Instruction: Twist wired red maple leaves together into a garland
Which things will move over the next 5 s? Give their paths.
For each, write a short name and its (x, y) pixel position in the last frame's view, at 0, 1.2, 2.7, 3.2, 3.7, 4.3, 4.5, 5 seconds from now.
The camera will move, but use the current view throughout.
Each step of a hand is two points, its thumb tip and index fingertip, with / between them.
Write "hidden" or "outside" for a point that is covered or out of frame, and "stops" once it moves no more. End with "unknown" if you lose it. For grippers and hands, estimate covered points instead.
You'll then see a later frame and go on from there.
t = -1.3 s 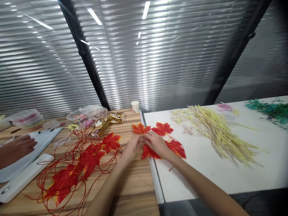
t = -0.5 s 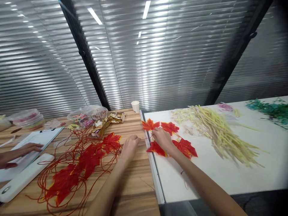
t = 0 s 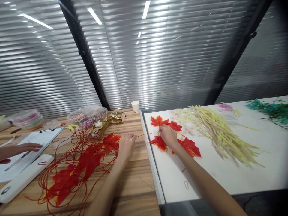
large red maple leaf: (89, 160) (89, 160) (89, 160) (88, 160) (88, 160) (114, 130) (113, 126) (113, 127)
small red maple leaf: (111, 142) (111, 142) (107, 142) (106, 141) (105, 142) (110, 138) (112, 136) (117, 131)
left hand: (135, 140)/(137, 140) (140, 141)/(143, 139) (124, 137)/(125, 134) (118, 138)/(117, 136) (114, 139)/(116, 141) (117, 129)/(117, 127) (113, 128)/(113, 126) (108, 127)/(107, 127)
right hand: (163, 131)/(162, 134) (143, 142)/(140, 140) (141, 147)/(141, 148) stops

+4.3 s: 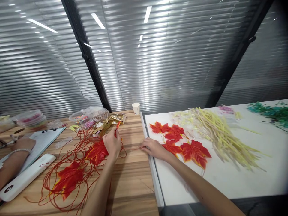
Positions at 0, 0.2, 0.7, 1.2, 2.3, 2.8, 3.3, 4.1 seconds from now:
large red maple leaf: (115, 131) (114, 127) (115, 128) (113, 122) (114, 128) stops
small red maple leaf: (111, 138) (113, 137) (118, 132) (119, 125) (123, 138) (127, 136) (133, 132) (136, 129)
long tangled red cord: (78, 168) (78, 168) (83, 167) (85, 166) stops
left hand: (118, 130)/(118, 128) (115, 129)/(114, 127) (109, 128)/(108, 128) (112, 126)/(109, 127) (109, 127)/(110, 130) (124, 132)/(112, 128) (120, 132)/(118, 136) (118, 133)/(119, 132)

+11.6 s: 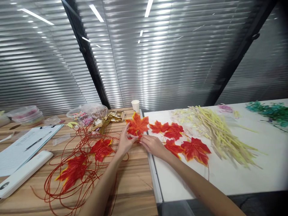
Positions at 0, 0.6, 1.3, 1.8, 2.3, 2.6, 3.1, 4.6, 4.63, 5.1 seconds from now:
large red maple leaf: (138, 125) (138, 125) (140, 125) (142, 126) (142, 126) (142, 126) (144, 125) (145, 138) (145, 138) (146, 150)
left hand: (139, 136)/(130, 123) (139, 136)/(130, 122) (139, 136)/(131, 122) (140, 137)/(133, 123) (140, 137)/(134, 123) (141, 137)/(134, 123) (141, 136)/(135, 123) (141, 142)/(144, 136) (141, 142)/(144, 137) (135, 145)/(145, 142)
right hand: (142, 142)/(142, 143) (142, 142)/(142, 143) (142, 142)/(142, 144) (142, 142)/(143, 143) (141, 142)/(143, 143) (141, 142)/(142, 143) (142, 141)/(143, 142) (144, 137)/(142, 133) (145, 136)/(143, 132) (154, 125)/(152, 127)

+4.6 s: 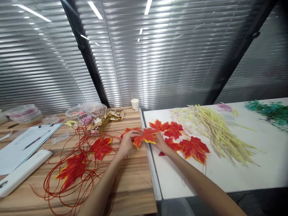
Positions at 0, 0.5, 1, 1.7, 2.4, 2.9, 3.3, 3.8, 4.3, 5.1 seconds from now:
large red maple leaf: (145, 137) (146, 149) (145, 149) (142, 151) (140, 152) (141, 152) (142, 153) (143, 154) (143, 153) (144, 156)
small red maple leaf: (128, 133) (131, 132) (131, 131) (129, 130) (128, 131) (129, 131) (131, 131) (133, 131) (132, 131) (136, 126)
left hand: (141, 141)/(143, 136) (135, 143)/(145, 140) (134, 144)/(145, 140) (131, 141)/(137, 139) (133, 135)/(134, 139) (134, 140)/(134, 141) (136, 140)/(136, 141) (136, 139)/(137, 142) (136, 138)/(137, 140) (138, 138)/(139, 139)
right hand: (145, 135)/(143, 131) (154, 124)/(151, 126) (143, 137)/(142, 135) (142, 142)/(140, 139) (143, 141)/(140, 139) (143, 139)/(141, 139) (143, 140)/(141, 140) (143, 140)/(141, 140) (142, 139)/(140, 140) (142, 142)/(141, 143)

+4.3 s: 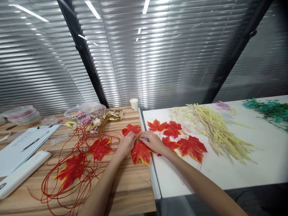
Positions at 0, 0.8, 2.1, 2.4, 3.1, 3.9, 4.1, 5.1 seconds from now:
small red maple leaf: (131, 130) (135, 125) (135, 127) (134, 128) stops

